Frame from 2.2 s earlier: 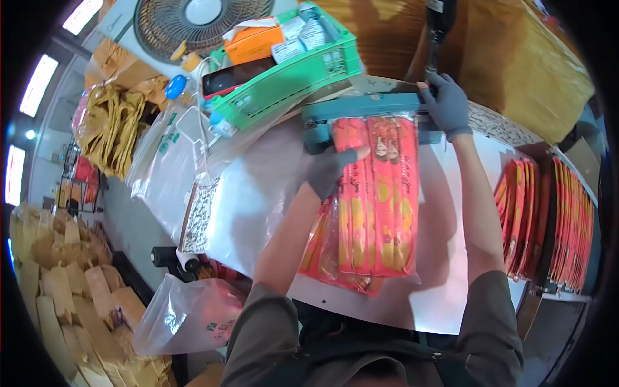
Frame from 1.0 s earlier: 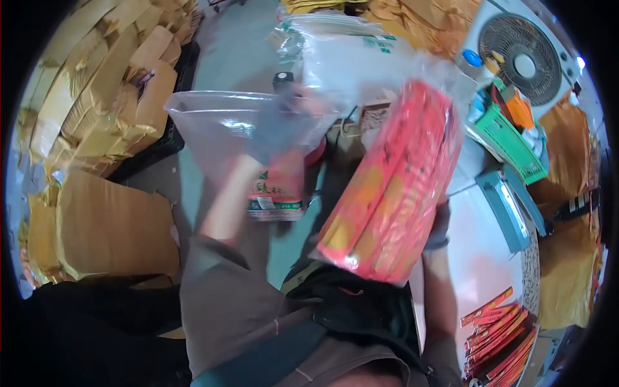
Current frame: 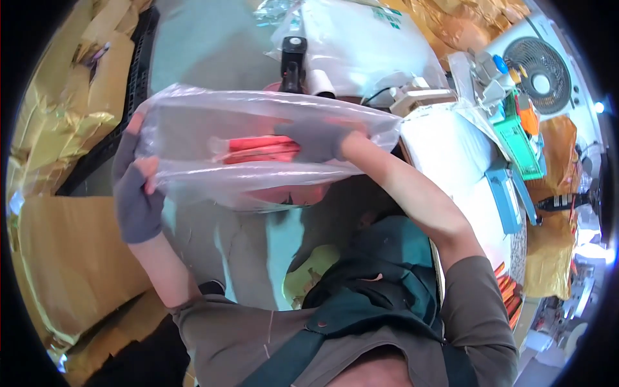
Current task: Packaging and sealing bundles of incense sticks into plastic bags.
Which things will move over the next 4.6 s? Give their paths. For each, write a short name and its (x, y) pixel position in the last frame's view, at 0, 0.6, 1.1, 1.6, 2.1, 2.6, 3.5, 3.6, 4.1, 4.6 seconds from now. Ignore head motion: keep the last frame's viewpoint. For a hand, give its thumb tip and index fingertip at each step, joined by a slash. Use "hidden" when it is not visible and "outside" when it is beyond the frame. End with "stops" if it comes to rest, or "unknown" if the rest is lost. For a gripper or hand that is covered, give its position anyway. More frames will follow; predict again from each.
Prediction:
large clear plastic sack with green print: (261, 155) (404, 156) stops
bundle of red incense packets: (508, 292) (508, 292) (490, 302) (486, 287) (451, 309) (509, 307) (450, 304) stops
small clear plastic bag: hidden hidden hidden hidden hidden hidden (463, 168) (463, 168) (454, 162) (483, 244)
left hand: (146, 159)/(143, 114) (420, 191)/(427, 162) (478, 254)/(484, 248) (493, 282)/(492, 271) (442, 318)/(442, 303) (495, 315)/(515, 288) (450, 194)/(457, 191) (436, 153)/(439, 147) (432, 140)/(422, 139) (470, 253)/(468, 251)
right hand: (296, 148)/(272, 137) (498, 215)/(501, 204) (491, 314)/(500, 316) (493, 288)/(496, 297) (449, 322)/(455, 314) (498, 321)/(519, 316) (474, 274)/(471, 265) (474, 274)/(472, 264) (471, 274)/(468, 266) (473, 271)/(472, 262)

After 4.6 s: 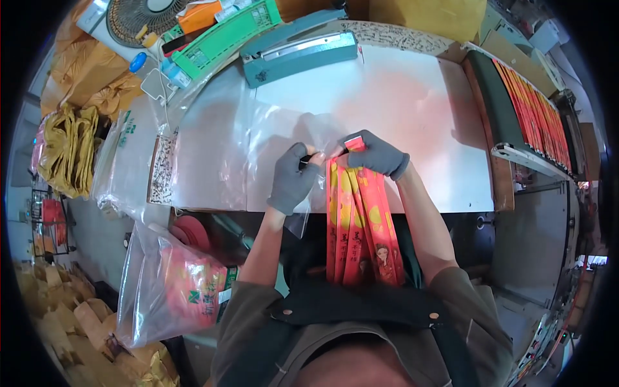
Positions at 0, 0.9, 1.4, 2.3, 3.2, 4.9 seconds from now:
small clear plastic bag: (288, 155) (295, 163) (294, 160) (294, 150) (291, 146) (322, 134)
left hand: (318, 157)/(316, 157) (316, 173)/(315, 172) (317, 164)/(314, 163) (322, 160)/(319, 161) (326, 155)/(331, 154) (369, 196)/(366, 192)
right hand: (342, 163)/(333, 157) (341, 161)/(332, 157) (344, 162)/(329, 156) (348, 163)/(332, 155) (342, 163)/(326, 156) (361, 156)/(355, 122)

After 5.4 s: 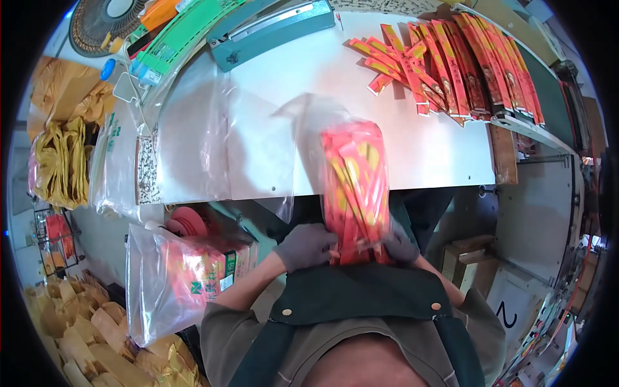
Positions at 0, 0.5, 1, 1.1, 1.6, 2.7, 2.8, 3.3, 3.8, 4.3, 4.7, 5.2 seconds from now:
teal heat sealer: (271, 32) (271, 32) (271, 32) (271, 32) (261, 21) (272, 27) stops
bundle of red incense packets: (356, 192) (340, 49) (333, 97) (304, 88) (302, 78) (282, 96) stops
small clear plastic bag: (348, 174) (362, 32) (321, 80) (298, 73) (300, 74) (282, 94) stops
bundle of red incense packets: (430, 70) (430, 70) (430, 70) (430, 70) (430, 70) (450, 55) (452, 53) (421, 153) (428, 81) (409, 72) (404, 71) (417, 69)
single red incense packet: hidden hidden hidden hidden hidden hidden hidden hidden (412, 174) (400, 155) (460, 100) (459, 63)
single red incense packet: hidden hidden hidden hidden hidden hidden hidden hidden hidden (427, 127) (427, 127) (463, 167)
left hand: (332, 250)/(326, 244) outside (299, 86)/(278, 22) (310, 80)/(296, 41) (274, 46)/(272, 42) (398, 57)/(377, 50) (401, 45)/(383, 36) (389, 188)/(375, 147) (391, 78)/(349, 47) (384, 77)/(332, 43) stops
right hand: (377, 230)/(366, 211) (510, 53)/(511, 45) (305, 41)/(317, 14) outside outside (450, 64)/(474, 66) (438, 57)/(461, 58) (413, 204)/(414, 163) (378, 99)/(403, 72) (415, 193)/(410, 161) (469, 141)/(470, 116) (456, 181)/(462, 153)

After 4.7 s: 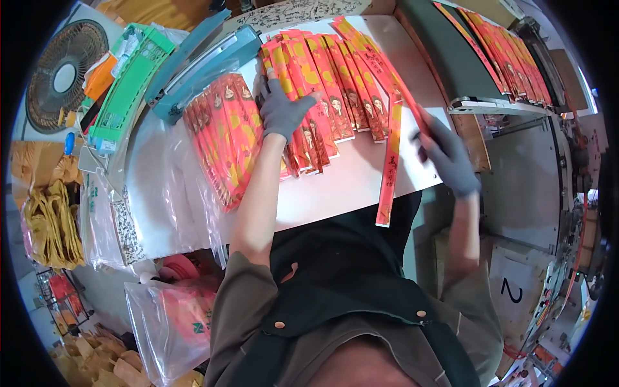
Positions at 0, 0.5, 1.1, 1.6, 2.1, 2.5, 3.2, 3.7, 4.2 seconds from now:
bundle of red incense packets: (319, 97) (330, 93) (319, 96) (343, 206) (327, 135) (299, 254) (289, 250) (294, 249) (294, 244)
small clear plastic bag: hidden hidden hidden hidden hidden (165, 234) (175, 221) (178, 212) (205, 178)
single red incense packet: (408, 99) (403, 54) hidden hidden hidden hidden hidden hidden hidden
single red incense packet: (390, 163) (425, 169) hidden hidden hidden hidden hidden hidden hidden
left hand: (321, 95)/(269, 68) (321, 94)/(269, 69) (295, 63)/(288, 58) (343, 217)/(328, 180) (345, 197)/(292, 91) (358, 228)/(333, 151) (204, 241)/(198, 233) (187, 234)/(187, 232) (253, 180)/(250, 178)
right hand: (425, 142)/(423, 113) (423, 182)/(424, 152) (331, 63)/(354, 56) (355, 230)/(347, 188) (350, 199)/(368, 51) (362, 214)/(334, 143) (281, 173)/(277, 176) (285, 170)/(281, 173) (278, 174)/(267, 173)

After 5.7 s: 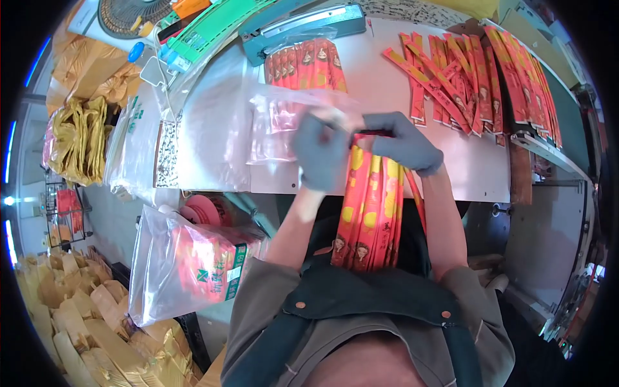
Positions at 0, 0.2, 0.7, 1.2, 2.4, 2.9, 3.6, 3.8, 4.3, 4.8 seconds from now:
bundle of red incense packets: (370, 205) (374, 206) (390, 202) (600, 178) (327, 64) (337, 70) (351, 78) stops
small clear plastic bag: (295, 121) (328, 116) (393, 177) (566, 110) (324, 59) (335, 66) (351, 75) stops
bundle of red incense packets: (450, 82) (450, 82) (450, 82) (450, 82) (450, 82) (450, 82) (453, 79) (443, 130) (481, 113) (476, 162)
left hand: (339, 129)/(328, 122) (368, 182)/(355, 172) (353, 263)/(345, 255) outside (306, 45)/(302, 38) (301, 42)/(294, 36) (426, 51)/(425, 55) (420, 125)/(416, 117) (433, 185)/(431, 139) (444, 201)/(434, 111)
right hand: (362, 145)/(355, 138) (357, 135)/(348, 110) (399, 237)/(390, 224) (551, 108)/(550, 94) outside outside (439, 71)/(466, 69) (442, 135)/(450, 118) (447, 192)/(469, 127) (458, 200)/(495, 111)

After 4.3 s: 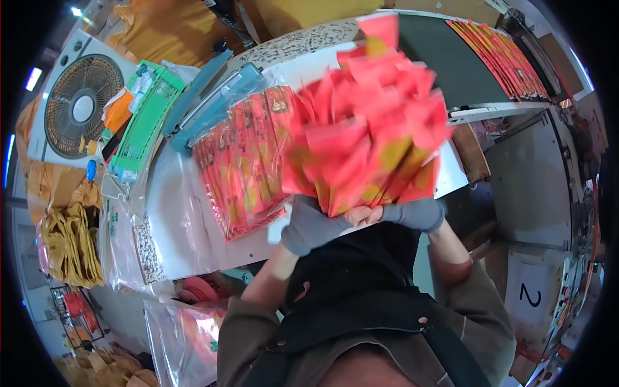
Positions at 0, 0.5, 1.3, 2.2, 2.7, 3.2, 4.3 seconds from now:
bundle of red incense packets: (368, 135) (376, 190) (352, 227) (352, 226) (353, 226) (353, 228) (341, 235)
small clear plastic bag: hidden hidden (183, 218) (184, 215) (181, 221) (182, 223) (235, 186)
left hand: (359, 216)/(346, 173) (362, 234)/(322, 158) (179, 257)/(169, 242) (171, 259)/(168, 251) (178, 256)/(176, 256) (177, 245)/(180, 245) (266, 218)/(258, 213)
right hand: (367, 222)/(382, 141) (352, 242)/(375, 130) (271, 208)/(270, 208) (277, 204)/(275, 204) (277, 204)/(277, 203) (276, 206)/(275, 205) (277, 206)/(272, 199)

